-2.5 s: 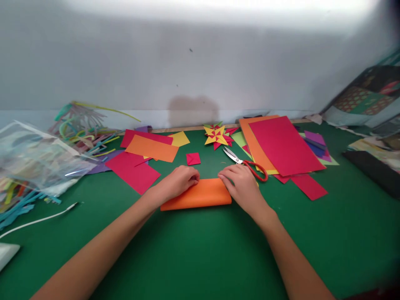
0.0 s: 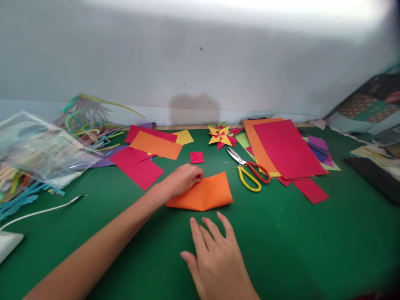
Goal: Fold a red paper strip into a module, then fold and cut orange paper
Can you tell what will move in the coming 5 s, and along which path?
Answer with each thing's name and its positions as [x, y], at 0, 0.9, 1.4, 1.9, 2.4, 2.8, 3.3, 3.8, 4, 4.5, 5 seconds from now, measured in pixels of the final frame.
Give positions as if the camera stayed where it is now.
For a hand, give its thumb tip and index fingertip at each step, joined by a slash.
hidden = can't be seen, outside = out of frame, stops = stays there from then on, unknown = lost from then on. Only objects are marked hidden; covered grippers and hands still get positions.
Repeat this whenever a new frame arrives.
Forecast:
left hand: [199, 178]/[200, 183] [199, 177]/[200, 182] [198, 178]/[199, 183] [198, 178]/[200, 182] [199, 178]/[200, 183] [198, 178]/[200, 183] [197, 178]/[201, 182] [195, 183]/[196, 186] [205, 212]/[210, 188] [180, 238]/[190, 205] [195, 236]/[204, 206]
right hand: [183, 253]/[186, 220] [195, 243]/[203, 203] [214, 238]/[219, 217] [203, 224]/[203, 189] [233, 236]/[228, 207] [240, 232]/[233, 213] [203, 219]/[196, 187] [205, 224]/[200, 187] stops

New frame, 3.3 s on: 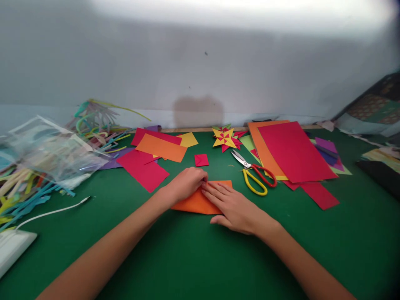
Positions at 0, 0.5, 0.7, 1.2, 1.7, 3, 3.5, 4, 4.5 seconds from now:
left hand: [202, 180]/[205, 185] [199, 186]/[201, 188] [210, 215]/[214, 191] [185, 241]/[195, 208] [200, 239]/[209, 209] [169, 247]/[175, 216] [198, 240]/[213, 216] [192, 250]/[209, 215] [201, 241]/[217, 211]

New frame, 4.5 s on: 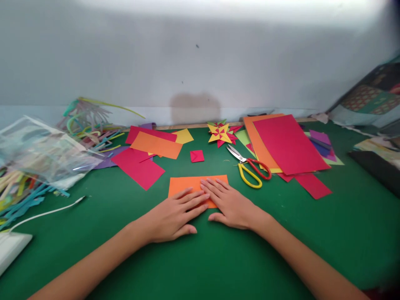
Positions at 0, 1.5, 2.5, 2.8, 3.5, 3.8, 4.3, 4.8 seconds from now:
orange square paper sheet: [199, 193] [198, 193] [199, 192] [197, 186] [200, 191] [198, 191] [193, 183] [200, 189]
left hand: [197, 235]/[212, 205] [172, 247]/[184, 221] [195, 212]/[201, 207] [188, 203]/[194, 201] [199, 204]/[206, 202] [197, 203]/[203, 203] [190, 195]/[198, 196] [198, 202]/[203, 201]

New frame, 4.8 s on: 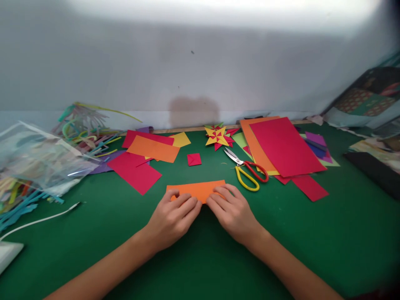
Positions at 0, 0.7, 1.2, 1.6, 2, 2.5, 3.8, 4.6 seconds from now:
orange square paper sheet: [196, 193] [200, 184] [208, 182] [199, 190] [199, 194] [194, 185] [204, 193] [198, 191]
left hand: [194, 207]/[199, 205] [179, 192]/[184, 192] [168, 183]/[175, 182] [197, 204]/[202, 201] [198, 206]/[203, 206] [189, 195]/[195, 198] [170, 172]/[175, 171] [191, 182]/[186, 189]
right hand: [211, 201]/[208, 204] [226, 189]/[220, 192] [225, 189]/[220, 192] [214, 198]/[210, 198] [211, 205]/[205, 204] [232, 186]/[223, 185] [231, 189]/[221, 193] [227, 186]/[219, 177]

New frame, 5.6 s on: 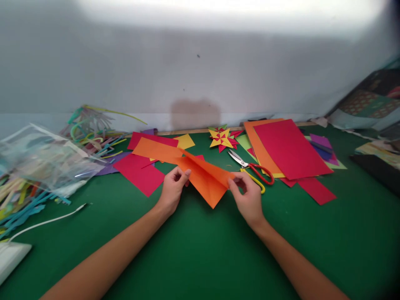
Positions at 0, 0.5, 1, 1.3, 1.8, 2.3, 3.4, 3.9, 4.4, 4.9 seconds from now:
orange square paper sheet: [206, 178] [205, 167] [206, 185] [209, 185] [212, 185] [212, 184] [215, 182] [212, 175] [215, 193] [213, 195]
left hand: [190, 170]/[184, 181] [186, 168]/[183, 162] [189, 170]/[187, 175] [187, 168]/[180, 177] [194, 180]/[192, 164] [185, 173]/[195, 177] [189, 174]/[185, 152] [211, 203]/[215, 204] [212, 210]/[211, 213] [213, 215]/[205, 214]
right hand: [230, 180]/[230, 179] [236, 175]/[242, 164] [228, 180]/[225, 181] [232, 179]/[228, 180] [234, 177]/[231, 177] [232, 176]/[228, 176] [236, 174]/[234, 170] [235, 175]/[234, 168] [235, 175]/[233, 169] [226, 187]/[221, 173]

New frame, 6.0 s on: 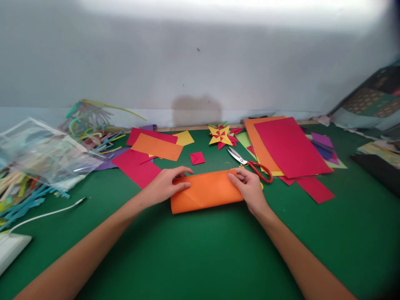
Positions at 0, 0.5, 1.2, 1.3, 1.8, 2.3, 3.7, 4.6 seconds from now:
orange square paper sheet: [208, 191] [204, 184] stops
left hand: [191, 182]/[193, 175] [183, 172]/[181, 163] [179, 171]/[180, 165] stops
right hand: [229, 174]/[227, 174] [231, 174]/[228, 165] [234, 173]/[229, 166] [234, 173]/[229, 166] [234, 172]/[228, 168] [233, 173]/[228, 168] [235, 171]/[232, 168] [234, 173]/[232, 169]

